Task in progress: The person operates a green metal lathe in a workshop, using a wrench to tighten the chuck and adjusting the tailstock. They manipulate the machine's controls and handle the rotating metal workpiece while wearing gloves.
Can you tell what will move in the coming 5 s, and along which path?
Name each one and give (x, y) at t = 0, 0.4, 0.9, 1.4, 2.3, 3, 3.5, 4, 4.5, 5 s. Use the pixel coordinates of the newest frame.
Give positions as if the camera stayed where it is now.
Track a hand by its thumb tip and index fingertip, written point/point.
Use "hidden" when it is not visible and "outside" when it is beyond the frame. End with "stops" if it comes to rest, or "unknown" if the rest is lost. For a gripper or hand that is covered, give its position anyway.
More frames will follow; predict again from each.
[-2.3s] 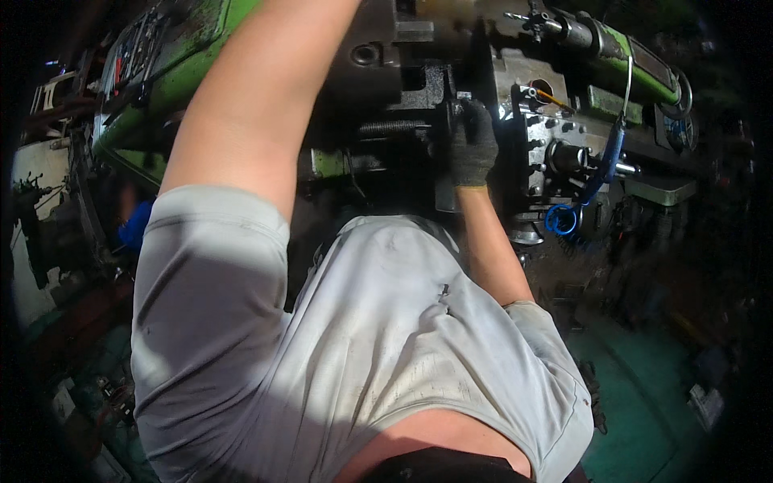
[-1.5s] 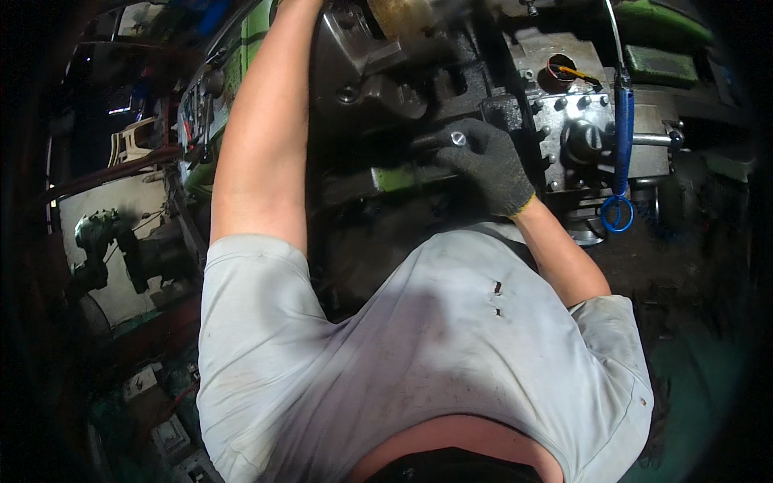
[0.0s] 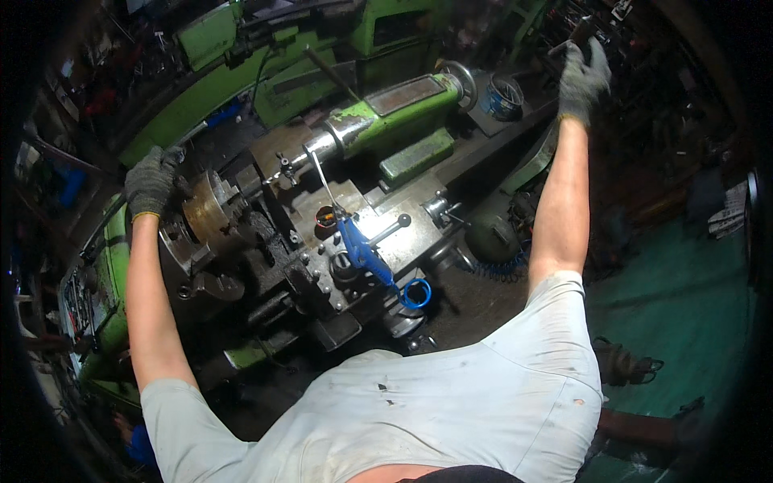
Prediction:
long T-handle chuck wrench: (167, 161) (161, 162) (153, 121) (166, 122) (142, 152) hidden hidden hidden (176, 162) (180, 152)
left hand: (173, 154)/(157, 161) (174, 148)/(162, 147) (175, 117)/(176, 108) (174, 116)/(168, 107) (161, 149)/(154, 140) (171, 154)/(164, 151) (188, 157)/(175, 153) (183, 149)/(181, 150) (190, 153)/(182, 155) (197, 148)/(190, 142)
right hand: (575, 49)/(591, 44) (498, 273)/(506, 265) (471, 407)/(478, 398) (591, 463)/(595, 461) (594, 419)/(592, 422) (584, 413)/(582, 409) (524, 403)/(524, 389) (290, 279)/(290, 266) (292, 267)/(293, 247) (232, 317)/(236, 294)

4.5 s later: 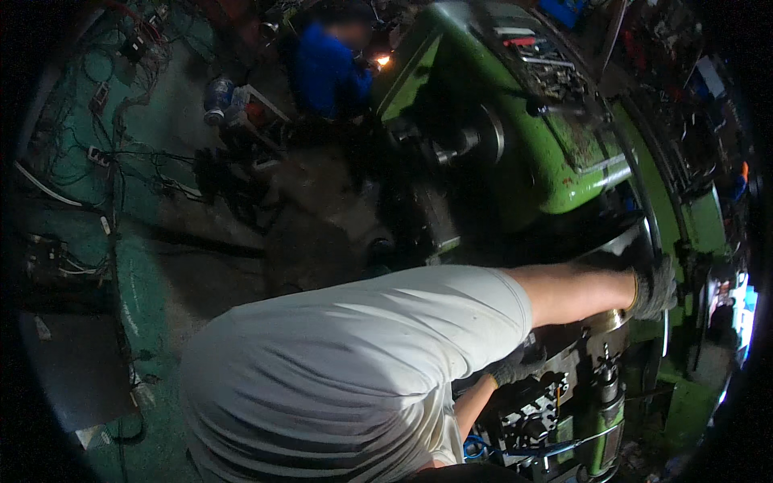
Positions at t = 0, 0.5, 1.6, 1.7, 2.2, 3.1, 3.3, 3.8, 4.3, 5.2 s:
long T-handle chuck wrench: (662, 284) (666, 287) (662, 289) (663, 267) (668, 278) hidden hidden hidden hidden (642, 273)
small hollow metal workpiece: hidden hidden hidden hidden hidden (541, 362) (543, 365) (551, 355) (555, 369) (606, 349)
left hand: (664, 305)/(664, 292) (664, 316)/(669, 305) (663, 316)/(665, 307) (664, 309)/(666, 299) (663, 319)/(665, 308) (669, 293)/(669, 278) (668, 292)/(669, 278) (667, 294)/(670, 276) (669, 295)/(671, 278) (634, 301)/(650, 293)
right hand: (530, 344)/(544, 345) (522, 303)/(536, 304) (518, 282)/(532, 277) (518, 280)/(532, 275) (529, 317)/(544, 313) (530, 358)/(546, 361) (530, 357)/(544, 360) (552, 373)/(558, 363) (553, 377)/(557, 367) (606, 340)/(612, 351)

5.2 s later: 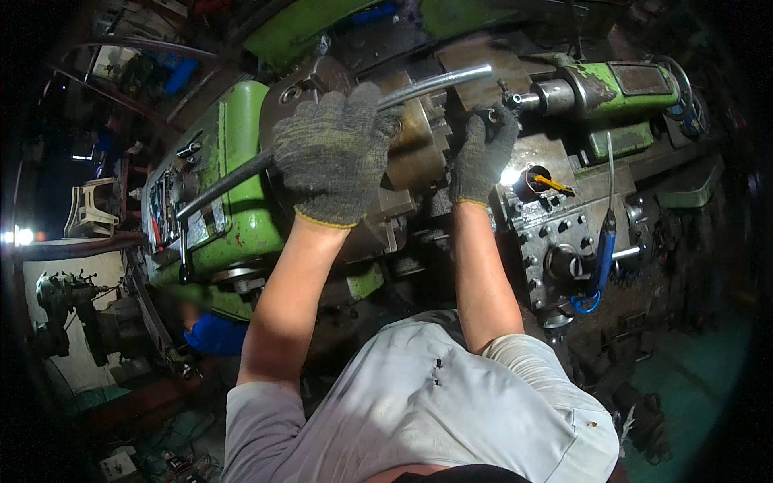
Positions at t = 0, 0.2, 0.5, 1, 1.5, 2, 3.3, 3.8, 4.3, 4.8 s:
long T-handle chuck wrench: (332, 121) (340, 128) (332, 113) (326, 89) (321, 81) (319, 80) (309, 67) (356, 84) (343, 59) (351, 64)
small hollow metal workpiece: (490, 116) (484, 115) (455, 120) (451, 120) (449, 121) (447, 122) (453, 123) (447, 124) (443, 124) (446, 118)
left hand: (383, 119)/(370, 91) (386, 127)/(372, 98) (380, 115)/(365, 85) (373, 84)/(359, 67) (370, 71)/(357, 63) (367, 73)/(353, 60) (379, 53)/(367, 50) (379, 77)/(382, 13) (379, 89)/(359, 36) (366, 42)/outside
right hand: (476, 117)/(495, 105) (471, 118)/(490, 104) (468, 121)/(487, 109) (465, 119)/(475, 105) (461, 123)/(467, 110) (461, 123)/(465, 114) (462, 116)/(466, 108) (454, 117)/(461, 108) (457, 113)/(459, 108) (440, 151)/(448, 143)

